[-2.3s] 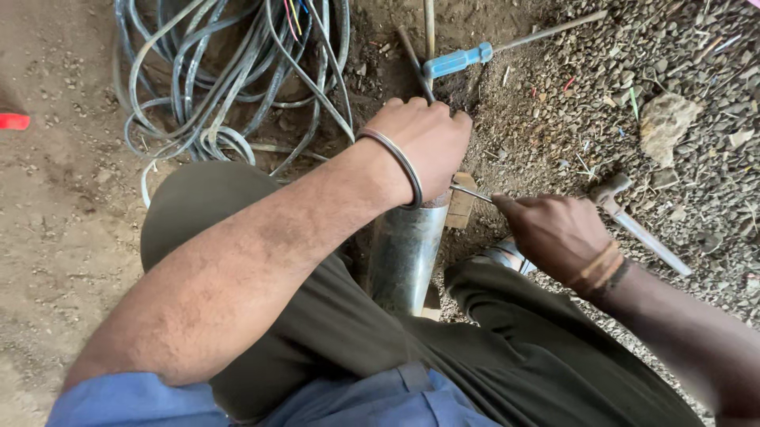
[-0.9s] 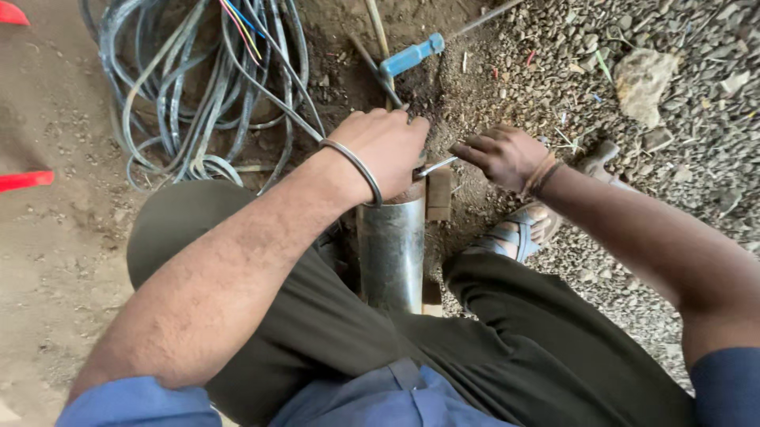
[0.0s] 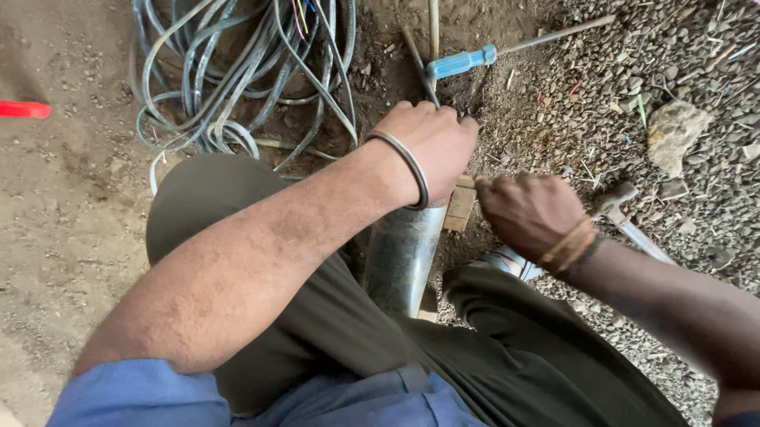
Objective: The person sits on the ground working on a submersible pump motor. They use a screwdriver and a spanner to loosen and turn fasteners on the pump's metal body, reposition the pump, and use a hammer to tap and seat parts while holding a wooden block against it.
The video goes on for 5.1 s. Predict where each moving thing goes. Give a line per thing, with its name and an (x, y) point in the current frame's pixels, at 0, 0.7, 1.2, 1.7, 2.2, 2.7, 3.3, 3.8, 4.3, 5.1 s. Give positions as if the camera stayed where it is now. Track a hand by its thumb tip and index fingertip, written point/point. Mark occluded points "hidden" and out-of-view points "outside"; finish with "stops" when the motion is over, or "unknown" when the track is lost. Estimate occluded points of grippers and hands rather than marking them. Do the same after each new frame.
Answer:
silver spanner: hidden (511, 171) hidden hidden hidden hidden (504, 189) (522, 162) (537, 140) hidden
left hand: (440, 173)/(448, 136) (454, 178)/(450, 145) (453, 172)/(453, 139) (451, 176)/(452, 137) (460, 155)/(459, 139) (493, 137)/(500, 106) (500, 141)/(500, 120) (469, 161)/(470, 135) (475, 162)/(472, 136) (483, 155)/(487, 137)
right hand: (489, 199)/(495, 186) (530, 172)/(520, 166) (480, 195)/(490, 196) (496, 198)/(476, 171) (487, 196)/(500, 197) (491, 178)/(502, 183) (527, 198)/(512, 185) (510, 167)/(492, 147) (549, 149)/(553, 154) (435, 190)/(437, 176)

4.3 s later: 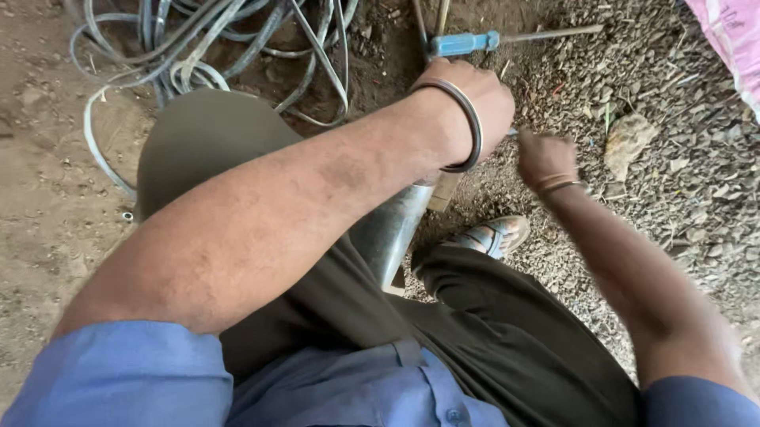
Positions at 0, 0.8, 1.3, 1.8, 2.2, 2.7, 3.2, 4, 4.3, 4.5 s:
silver spanner: (513, 133) hidden hidden hidden hidden hidden (513, 187) (553, 174) (557, 194) (547, 196)
left hand: (475, 146)/(474, 120) (486, 141)/(489, 123) (483, 139)/(473, 127) (485, 136)/(481, 119) (479, 143)/(471, 123) (487, 136)/(484, 123) (486, 151)/(483, 132) (479, 148)/(470, 126) (481, 145)/(480, 122) (479, 144)/(478, 124)
right hand: (523, 143)/(525, 149) (419, 170)/(422, 155) (485, 171)/(485, 168) (495, 140)/(483, 140) (494, 176)/(493, 170) (426, 151)/(426, 145) (456, 148)/(436, 136) (496, 172)/(493, 168) (477, 183)/(480, 181) (472, 190)/(479, 193)

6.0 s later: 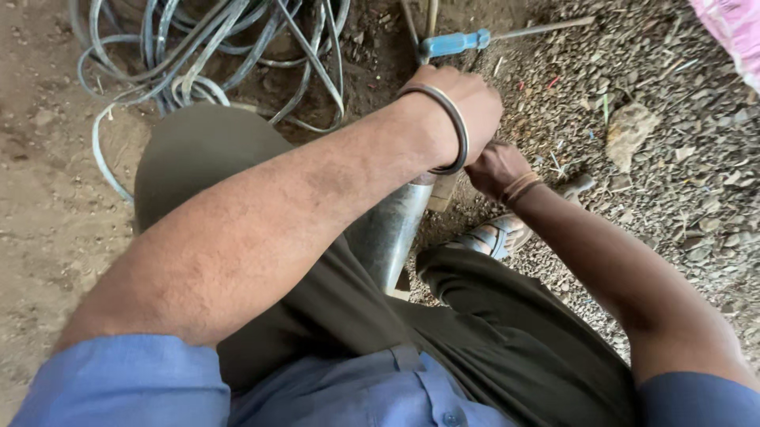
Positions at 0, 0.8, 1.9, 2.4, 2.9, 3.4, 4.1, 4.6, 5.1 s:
steel cylindrical pump motor: (392, 228) (387, 241) (385, 250) (387, 253) (388, 242) (389, 237) (386, 235) stops
left hand: (468, 142)/(467, 122) (478, 149)/(480, 125) (489, 148)/(491, 126) (495, 150)/(497, 119) (491, 134)/(497, 119) (485, 135)/(489, 120) (466, 141)/(465, 122) (473, 150)/(465, 131) (467, 142)/(460, 127)
right hand: (471, 156)/(470, 158) (457, 154)/(456, 152) (484, 163)/(487, 159) (479, 157)/(475, 147) (496, 179)/(491, 183) (492, 184)/(479, 176) (481, 186)/(472, 177) (476, 156)/(465, 146) (522, 171)/(517, 166)

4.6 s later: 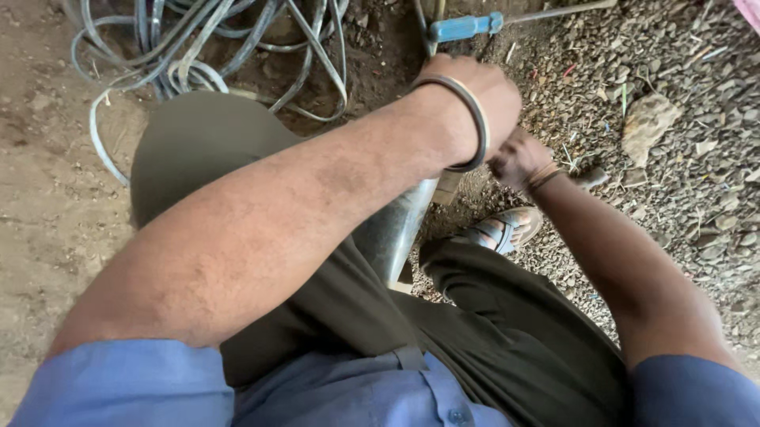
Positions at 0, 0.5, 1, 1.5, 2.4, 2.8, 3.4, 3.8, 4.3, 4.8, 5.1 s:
silver spanner: hidden (511, 154) hidden hidden hidden hidden hidden (503, 182) (530, 215) (536, 169) (539, 143)
left hand: (484, 142)/(475, 121) (477, 134)/(470, 118) (498, 130)/(496, 113) (499, 136)/(495, 114) (482, 137)/(484, 115) (481, 134)/(476, 117) (492, 132)/(491, 115) (484, 134)/(484, 114) (468, 132)/(473, 99) (465, 140)/(468, 104) (466, 140)/(471, 107)
right hand: (486, 146)/(474, 136) (533, 164)/(528, 158) (468, 165)/(477, 171) (495, 191)/(498, 180) (492, 174)/(481, 157) (491, 195)/(481, 158) (489, 179)/(484, 172) (437, 166)/(442, 163) (469, 183)/(484, 190) (472, 141)/(466, 131) (551, 149)/(553, 147)

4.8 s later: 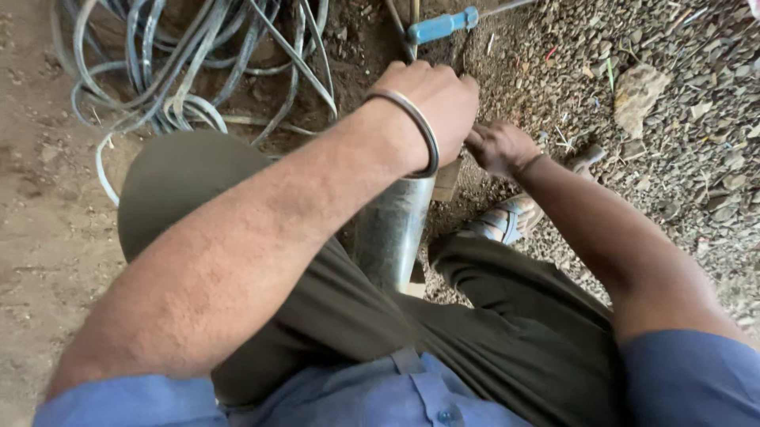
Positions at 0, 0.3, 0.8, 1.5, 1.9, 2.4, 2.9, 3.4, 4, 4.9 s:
silver spanner: (528, 154) (528, 128) (556, 180) (556, 183) (546, 177) (548, 179) (550, 182) (490, 115) (476, 156) (495, 194)
left hand: (451, 136)/(449, 100) (452, 136)/(453, 103) (461, 138)/(458, 105) (467, 127)/(471, 107) (466, 127)/(461, 107) (458, 136)/(454, 100) (454, 133)/(451, 111) (454, 137)/(451, 103) (461, 129)/(455, 106) (464, 142)/(464, 114)
right hand: (462, 135)/(454, 126) (541, 132)/(543, 130) (479, 174)/(492, 177) (478, 177)/(480, 177) (466, 165)/(472, 171) (480, 171)/(478, 164) (481, 173)/(469, 162) (469, 142)/(461, 133) (494, 164)/(491, 158) (432, 164)/(439, 170)

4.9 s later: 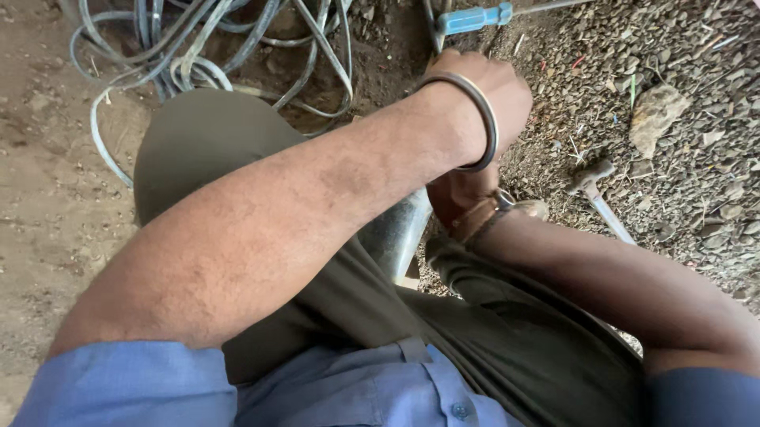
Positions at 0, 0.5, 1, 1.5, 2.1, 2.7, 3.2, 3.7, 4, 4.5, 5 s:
silver spanner: (503, 199) (562, 193) (567, 188) (572, 182) (540, 199) (526, 174) (513, 151) (541, 181) (513, 196) (561, 191) (542, 157)
right hand: (444, 161)/(450, 168) (486, 169)/(486, 166) (484, 141)/(480, 137) (488, 160)/(492, 163) (463, 162)/(464, 160) (481, 134)/(460, 120) (519, 151)/(515, 149) (464, 150)/(472, 161) (440, 151)/(449, 159) (469, 165)/(479, 165) (477, 151)/(470, 136)

